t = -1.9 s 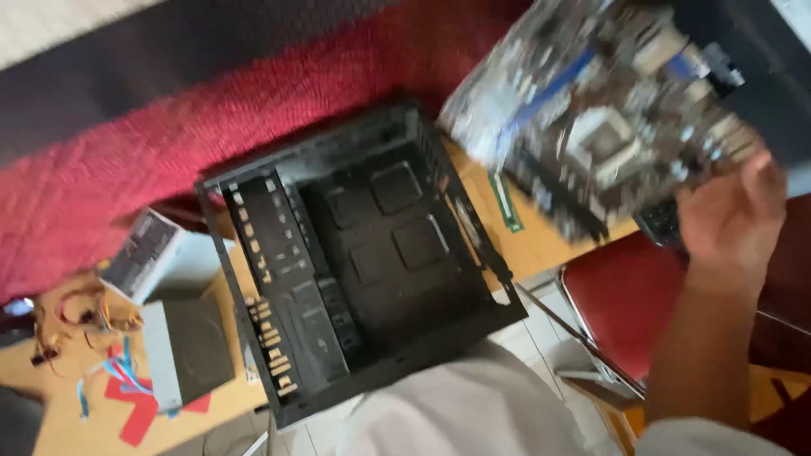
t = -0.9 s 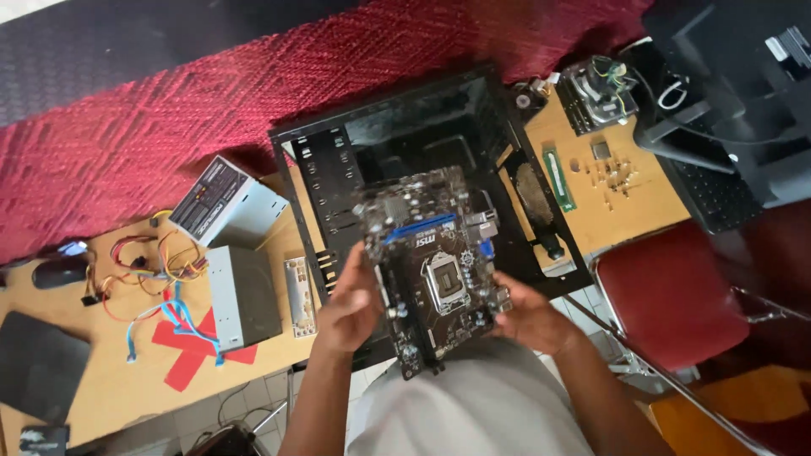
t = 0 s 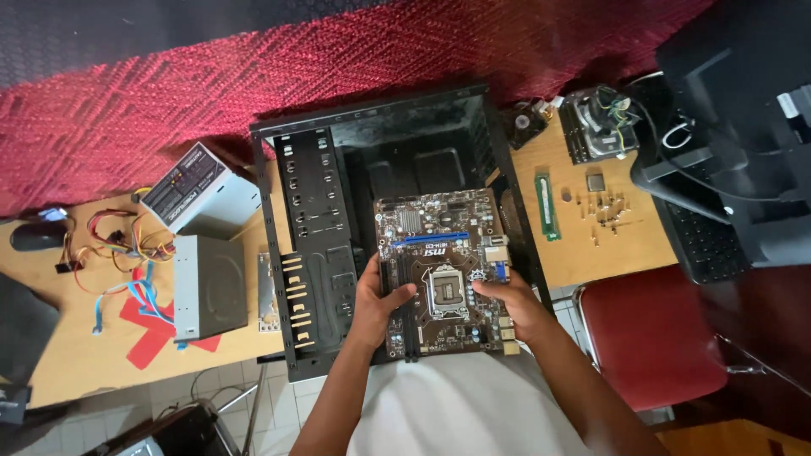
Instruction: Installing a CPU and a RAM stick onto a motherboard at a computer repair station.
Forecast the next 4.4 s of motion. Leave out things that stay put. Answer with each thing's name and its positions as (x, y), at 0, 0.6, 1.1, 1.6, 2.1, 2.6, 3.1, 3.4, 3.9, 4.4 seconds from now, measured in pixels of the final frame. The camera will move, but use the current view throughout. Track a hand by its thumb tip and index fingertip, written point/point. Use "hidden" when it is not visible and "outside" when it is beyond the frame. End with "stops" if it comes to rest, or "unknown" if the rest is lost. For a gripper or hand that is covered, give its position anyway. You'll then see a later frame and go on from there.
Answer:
brown MSI motherboard: (441, 272) (438, 268) (440, 266) (439, 268) (434, 268) (426, 265) stops
silver coin cell battery: (566, 196) (566, 196) (566, 196) (566, 196) (566, 196) (566, 196) (547, 209) (531, 220) (494, 245) (514, 274)
left hand: (417, 291)/(398, 252) (417, 273)/(386, 252) (419, 266)/(386, 251) (419, 269)/(392, 258) (415, 277)/(393, 253) (407, 278)/(375, 250) (420, 270)/(378, 242) (422, 272)/(374, 243) (420, 273)/(380, 244) (418, 265)/(369, 237)
right hand: (492, 290)/(496, 273) (480, 285)/(484, 266) (467, 278)/(476, 256) (465, 282)/(490, 253) (471, 278)/(473, 268) (573, 195)/(569, 184) (570, 194)/(566, 192) (603, 165)/(599, 158) (499, 258)/(503, 232) (527, 290)/(508, 257)

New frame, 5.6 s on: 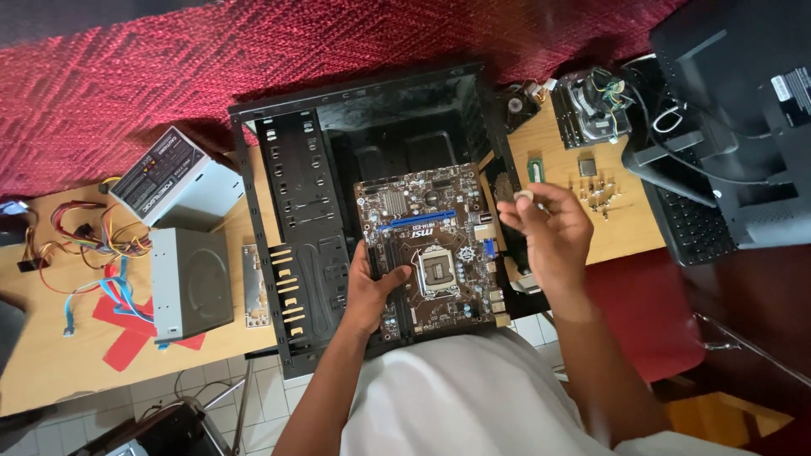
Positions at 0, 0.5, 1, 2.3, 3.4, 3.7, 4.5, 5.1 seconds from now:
silver coin cell battery: (522, 198) (463, 202) (437, 201) (435, 203) stops
left hand: (420, 267)/(371, 231) (403, 277)/(372, 243) (409, 274)/(388, 240) (410, 272)/(390, 241) (408, 270)/(391, 239) (411, 274)/(394, 243) stops
right hand: (521, 204)/(529, 186) (462, 210)/(462, 189) (443, 212)/(432, 192) (444, 212)/(439, 194) (432, 212)/(439, 203) (437, 213)/(435, 204) (445, 214)/(434, 202) (446, 214)/(433, 201)

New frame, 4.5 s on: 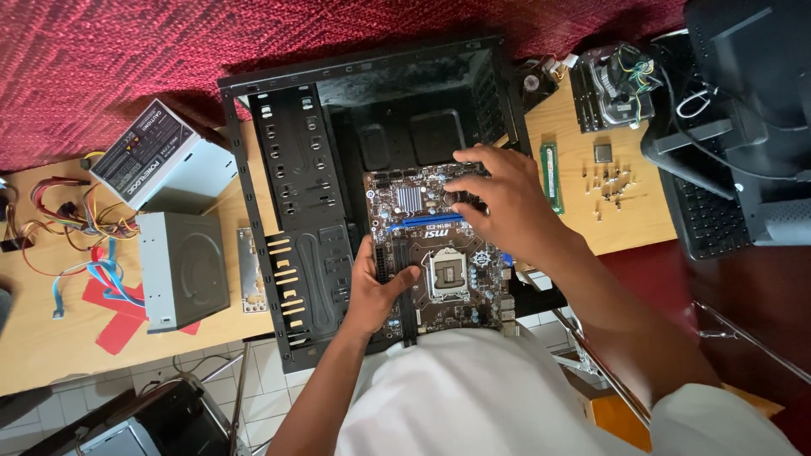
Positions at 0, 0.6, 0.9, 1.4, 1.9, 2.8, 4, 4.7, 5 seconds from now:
left hand: (418, 270)/(399, 239) (420, 268)/(399, 237) (418, 269)/(397, 235) (411, 269)/(374, 237) (412, 270)/(379, 231) (421, 266)/(367, 235) (418, 265)/(372, 228) (418, 264)/(401, 239) (420, 263)/(402, 247)
right hand: (459, 205)/(448, 192) (460, 205)/(446, 191) (462, 207)/(448, 193) (459, 206)/(449, 194) (457, 206)/(449, 192) (462, 197)/(485, 157) (464, 197)/(489, 156) (454, 193)/(476, 165) (437, 196)/(469, 168)

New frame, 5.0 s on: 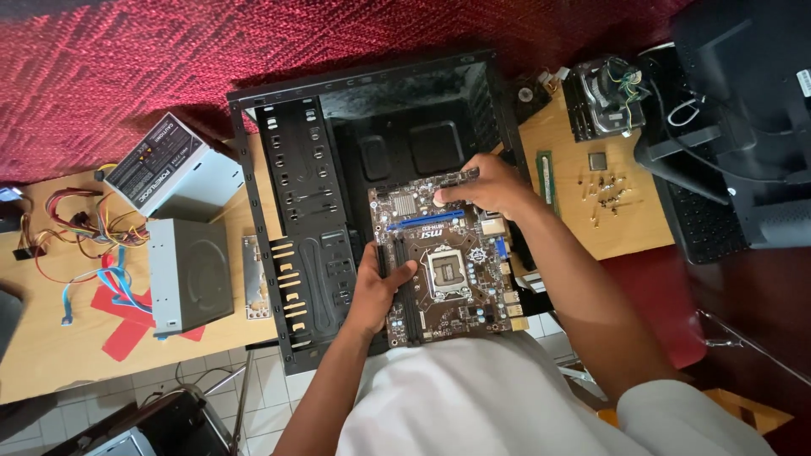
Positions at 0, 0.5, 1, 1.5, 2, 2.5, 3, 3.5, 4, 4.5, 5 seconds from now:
left hand: (418, 263)/(400, 249) (418, 263)/(399, 245) (417, 260)/(396, 235) (417, 268)/(394, 243) (410, 276)/(387, 249) (402, 275)/(382, 246) (403, 276)/(381, 246) (409, 270)/(387, 240) (408, 268)/(383, 240) (409, 261)/(387, 240) (424, 267)/(393, 246)
right hand: (434, 199)/(465, 173) (441, 200)/(462, 177) (443, 206)/(461, 175) (452, 203)/(461, 162) (462, 210)/(483, 164) (454, 208)/(480, 166) (455, 203)/(483, 166) (450, 191)/(475, 161) (458, 217)/(468, 159) (498, 187)/(492, 184) (491, 275)/(498, 240)

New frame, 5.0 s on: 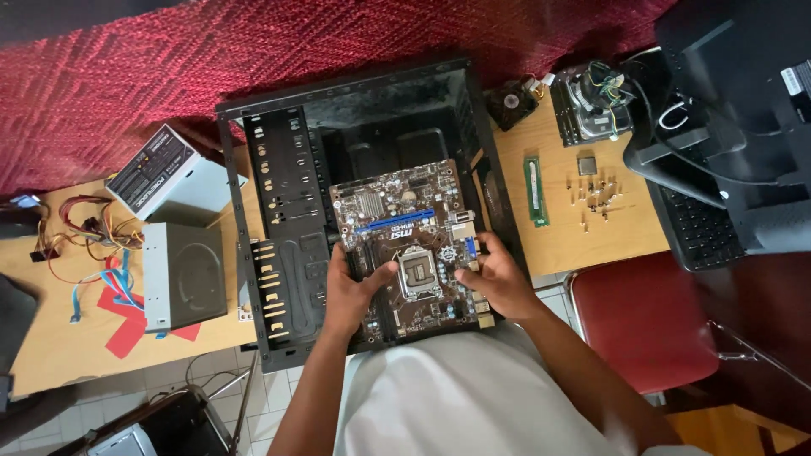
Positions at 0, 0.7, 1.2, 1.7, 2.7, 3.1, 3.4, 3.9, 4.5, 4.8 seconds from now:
brown MSI motherboard: (408, 253) (413, 252) (420, 240) (425, 239) (392, 248) (383, 243) (378, 244) (368, 248) (386, 251) (387, 250)
silver coin cell battery: (408, 198) (406, 199) (422, 182) (429, 178) (375, 189) (365, 186) (359, 188) (352, 190) (379, 193) (379, 193)
square silver CPU chip: (587, 165) (587, 165) (587, 165) (587, 165) hidden hidden (583, 162) (515, 198) (461, 231) (467, 240)
left hand: (393, 269)/(366, 249) (402, 268)/(387, 247) (432, 321)/(430, 308) (384, 312)/(366, 285) (349, 275)/(359, 263) (350, 269)/(342, 257) (346, 276)/(348, 258) (331, 283)/(341, 267) (344, 290)/(347, 271) (343, 290)/(342, 268)
right hand: (464, 278)/(474, 244) (463, 269)/(467, 240) (472, 261)/(480, 234) (476, 261)/(484, 233) (580, 161)/(599, 158) (577, 169)/(588, 156) (576, 167)/(590, 153) (526, 194)/(535, 182) (463, 258)/(479, 193) (459, 265)/(472, 209)

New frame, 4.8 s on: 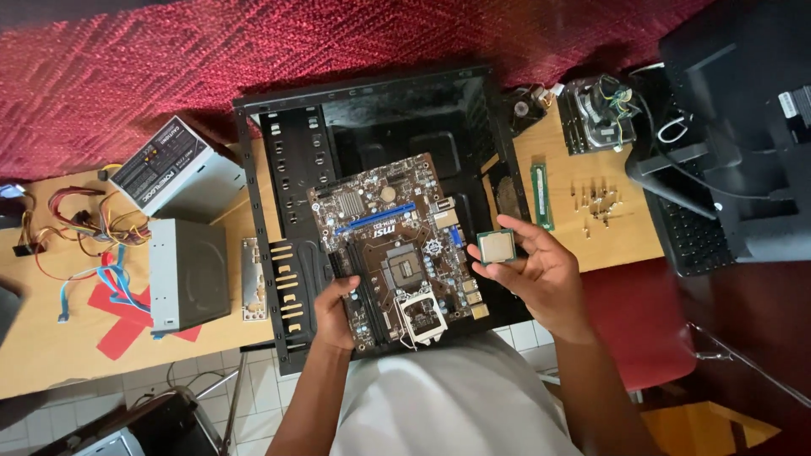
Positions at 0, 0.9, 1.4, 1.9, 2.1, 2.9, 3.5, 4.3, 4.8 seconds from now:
square silver CPU chip: (497, 247) (519, 235) (514, 236) (510, 241) (510, 245) (514, 221) (524, 221) (508, 232) (503, 235)
right hand: (488, 272)/(501, 217) (510, 244)/(519, 221) (508, 250)/(515, 228) (497, 251)/(508, 232) (489, 253)/(507, 234) (518, 232)/(530, 220) (519, 234)/(529, 217) (506, 245)/(513, 212) (497, 253)/(512, 216)

